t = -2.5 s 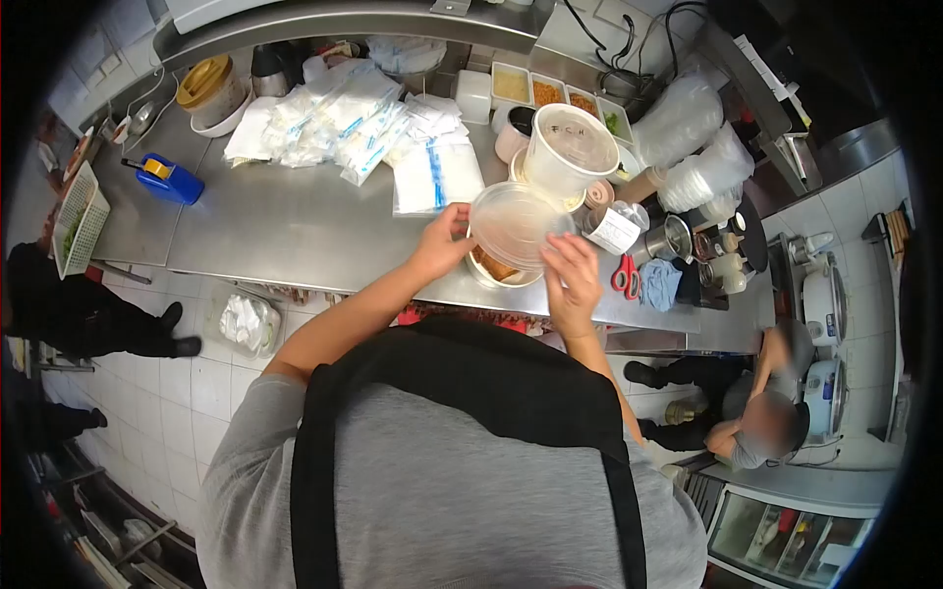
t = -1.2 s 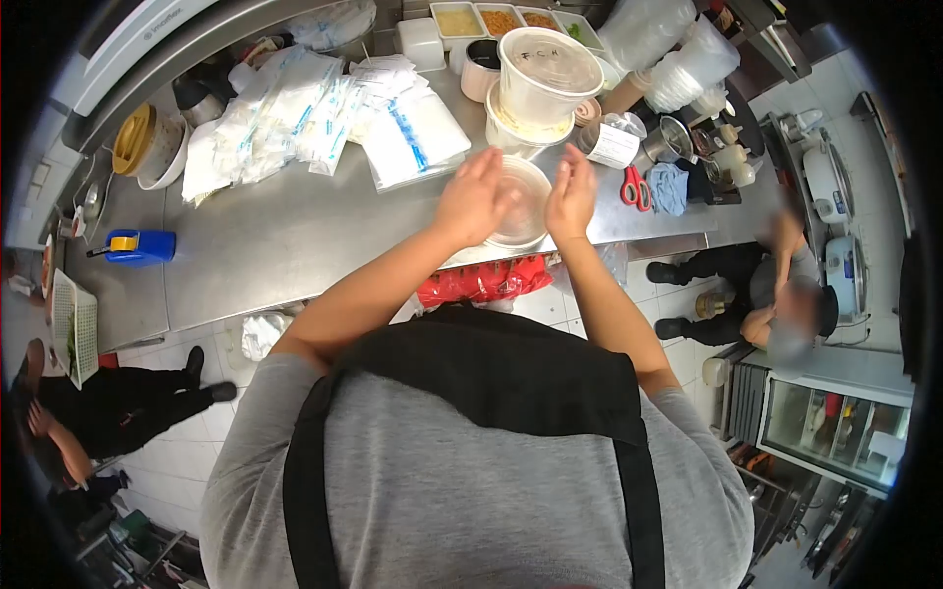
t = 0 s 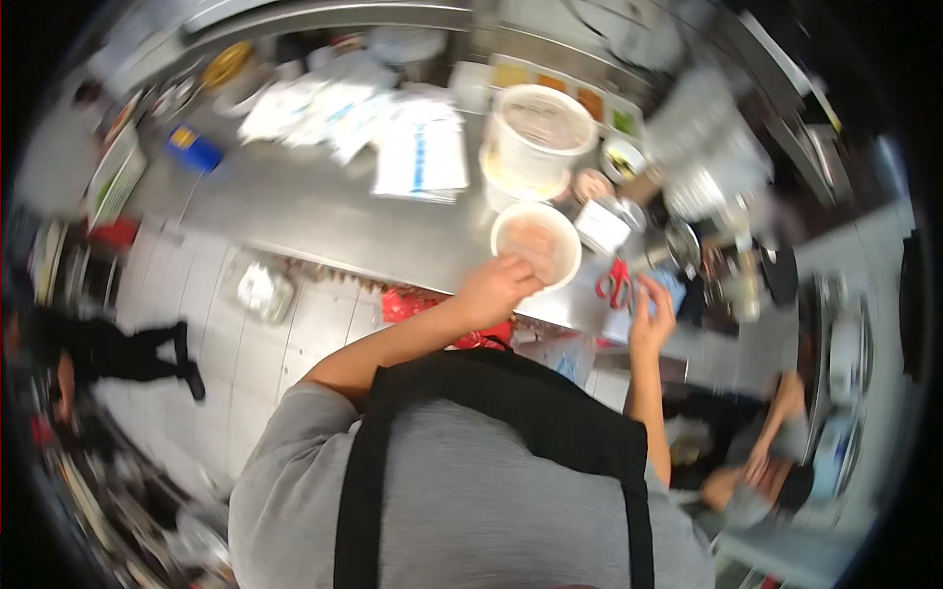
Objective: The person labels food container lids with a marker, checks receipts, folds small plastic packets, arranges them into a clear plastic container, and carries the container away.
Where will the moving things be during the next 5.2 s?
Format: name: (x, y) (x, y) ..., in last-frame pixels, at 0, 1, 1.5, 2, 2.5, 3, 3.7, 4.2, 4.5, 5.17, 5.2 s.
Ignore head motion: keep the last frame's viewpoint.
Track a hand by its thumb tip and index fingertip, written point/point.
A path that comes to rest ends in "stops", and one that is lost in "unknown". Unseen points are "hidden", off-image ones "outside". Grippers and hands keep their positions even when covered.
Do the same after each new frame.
clear round lid: (535, 244) (520, 252) (520, 252) (520, 252) (520, 252) (520, 252) (520, 252) (520, 252) (528, 255) (515, 253) (514, 253)
white paper food bowl: (533, 250) (516, 257) (516, 257) (516, 257) (516, 257) (516, 257) (516, 257) (516, 257) (525, 262) (512, 259) (512, 259)
strip of clear tape: hidden hidden hidden hidden (179, 216) (205, 215) (557, 269) (511, 257) (529, 254) hidden hidden
left hand: (522, 296)/(539, 287) (200, 151)/(190, 152) (176, 174)/(178, 172) (163, 168)/(183, 166) (180, 164)/(184, 164) (195, 176)/(194, 178) (477, 207)/(456, 182) (462, 230)/(457, 208) (479, 235)/(495, 218) (546, 313)/(582, 264) (543, 313)/(578, 266)
right hand: (642, 288)/(643, 278) (191, 176)/(191, 173) (183, 147)/(189, 141) (163, 165)/(171, 138) (171, 238)/(181, 210) (215, 243)/(222, 219) (586, 291)/(594, 277) (550, 280)/(562, 272) (597, 255)/(577, 231) (672, 292)/(640, 258) (681, 292)/(648, 256)

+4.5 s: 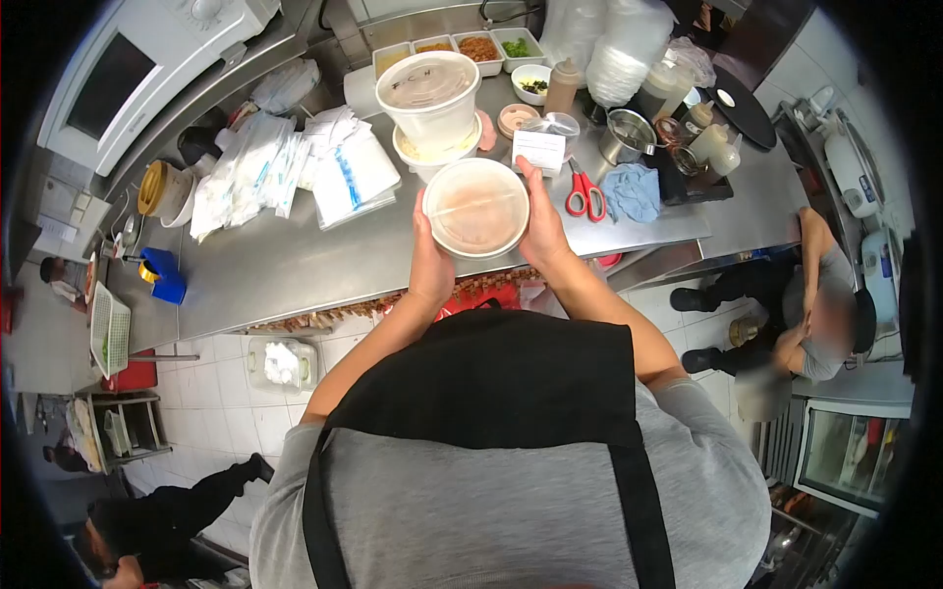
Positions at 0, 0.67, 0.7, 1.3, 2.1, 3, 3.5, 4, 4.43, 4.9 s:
clear round lid: (476, 206) (464, 211) (465, 211) (468, 210) (454, 213) stops
strip of clear tape: (476, 205) hidden hidden hidden (422, 212) stops
black marker: (131, 258) (131, 258) (131, 258) (131, 258) (131, 258) (134, 249) (205, 228) (321, 213) (470, 158) (456, 206)
black marker cap: hidden hidden hidden hidden hidden hidden hidden (305, 248) (397, 269) (416, 272)
left hand: (416, 210)/(430, 189) (518, 250)/(529, 188) (518, 252)/(528, 192) (510, 227)/(512, 171) (137, 300)/(140, 302) (140, 235)/(137, 239) (206, 262)/(195, 233) (326, 256)/(331, 251) (397, 282)/(398, 274) (418, 286)/(413, 278)
right hand: (539, 173)/(514, 162) (628, 168)/(585, 155) (636, 163)/(591, 149) outside outside (245, 208)/(253, 179) (218, 239)/(216, 214) (308, 184)/(292, 184) (502, 127)/(486, 147) (442, 193)/(452, 206)

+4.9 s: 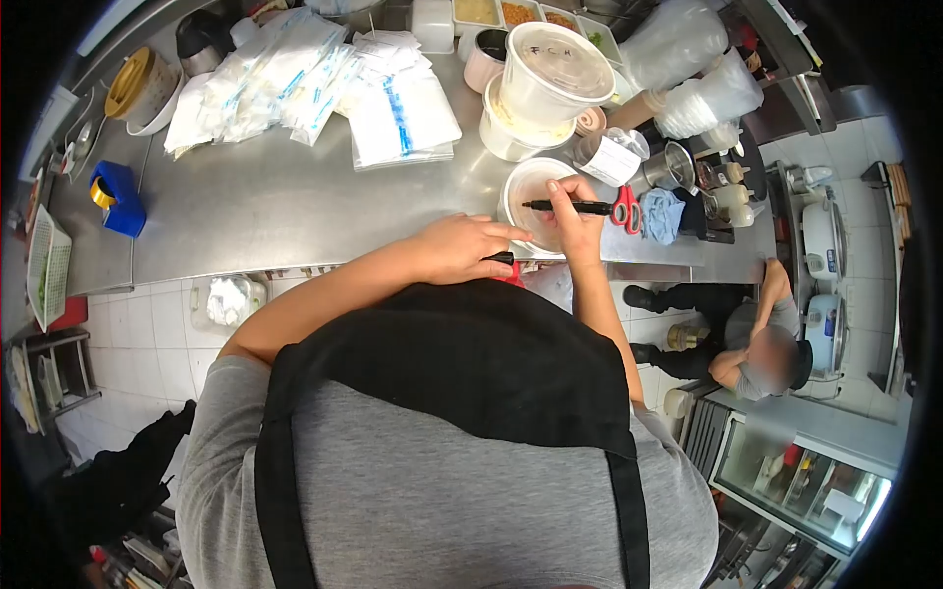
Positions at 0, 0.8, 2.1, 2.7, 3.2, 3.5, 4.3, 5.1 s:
clear round lid: (542, 203) (542, 203) (542, 203) (542, 203) (542, 203) (542, 203) (542, 203) (556, 221)
white paper food bowl: (539, 211) (539, 211) (539, 211) (539, 211) (539, 211) (539, 211) (539, 211) (551, 226)
strip of clear tape: (552, 207) (552, 207) (552, 207) (552, 207) (552, 207) (552, 207) (552, 207) (562, 223)
black marker: (569, 206) (582, 205) (596, 207) (602, 210) (561, 229) (535, 230) (640, 255) (625, 142)
black marker cap: (500, 258) (500, 257) (500, 257) (501, 256) (504, 236) (478, 231) (616, 280) hidden
left hand: (505, 275)/(490, 261) (507, 276)/(491, 260) (506, 275)/(497, 259) (507, 273)/(497, 256) (513, 254)/(501, 236) (497, 256)/(491, 234) (482, 162)/(475, 146) (525, 221)/(502, 210)
right hand: (551, 185)/(556, 201) (567, 182)/(571, 200) (582, 183)/(584, 200) (596, 183)/(594, 202) (526, 204)/(539, 218) (556, 238)/(576, 224) (624, 244)/(615, 247) (632, 168)/(623, 129)

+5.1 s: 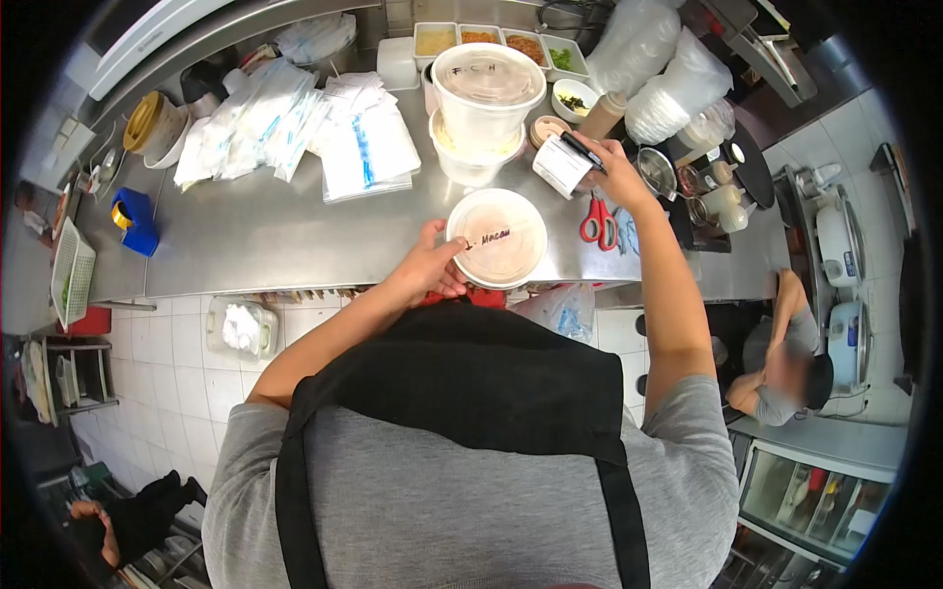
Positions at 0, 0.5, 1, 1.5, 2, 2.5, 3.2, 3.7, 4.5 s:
clear round lid: (497, 237) (558, 184) (561, 154) stops
white paper food bowl: (497, 243) (554, 190) (556, 163) stops
strip of clear tape: (497, 237) (558, 183) (562, 154) stops
black marker: (584, 152) (716, 198) (552, 207) (576, 227) (551, 241) (552, 240) (553, 237) (553, 190) (546, 216)
clear bag of sauce cups with receipt: (564, 163) (670, 194) (533, 236) (502, 228) (501, 227) (502, 226) (502, 223) (494, 219) (490, 216)
left hand: (465, 239)/(451, 232) (539, 192)/(518, 184) (505, 250)/(505, 238) (483, 260)/(486, 243) (477, 256)/(475, 251) (473, 236)/(470, 235) (465, 224)/(476, 225) (468, 226)/(466, 226) (468, 226)/(463, 224)
right hand: (594, 178)/(576, 137) (696, 226)/(705, 180) (564, 230)/(541, 195) (544, 248)/(544, 241) (515, 263)/(525, 264) (518, 263)/(526, 264) (518, 257)/(528, 261) (536, 204)/(541, 200) (513, 242)/(519, 242)

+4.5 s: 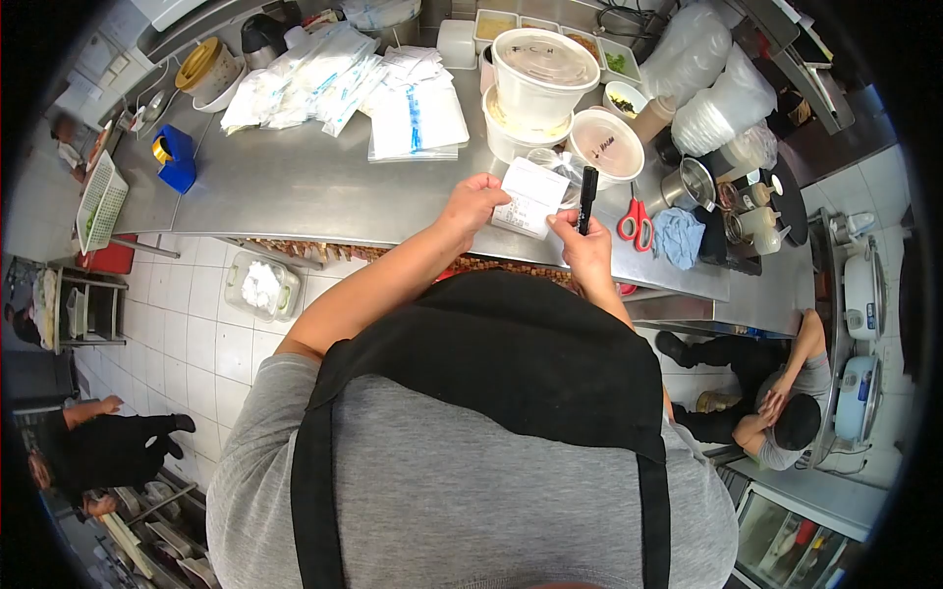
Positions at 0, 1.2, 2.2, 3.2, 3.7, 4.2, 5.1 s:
blue tape dispenser: (175, 158) (175, 158) (175, 158) (175, 158) (166, 161) (170, 150) (64, 271)
black marker: (586, 199) (548, 151) (658, 102) (680, 212) (385, 218) (337, 215) hidden
clear bag of sauce cups with receipt: (532, 191) (536, 182) (611, 123) (600, 143) stops
left hand: (509, 197)/(504, 195) (434, 205)/(428, 186) (433, 209)/(429, 191) (379, 199)/(356, 168) (183, 180)/(152, 185) (170, 160)/(152, 159) (230, 397)/(228, 389)
right hand: (552, 219)/(557, 221) (570, 181)/(563, 149) (642, 129)/(661, 100) (672, 205)/(685, 190) (391, 198)/(388, 183) (335, 191)/(337, 178) (228, 325)/(243, 321)

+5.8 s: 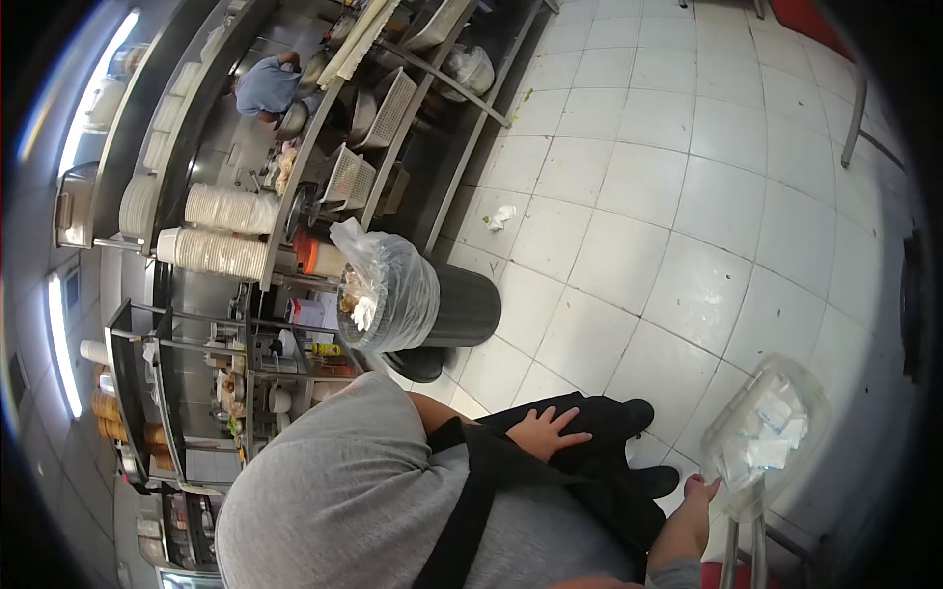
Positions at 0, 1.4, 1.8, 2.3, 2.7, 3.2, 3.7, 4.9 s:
clear plastic bin of packets: (766, 434) outside hidden hidden hidden hidden hidden hidden

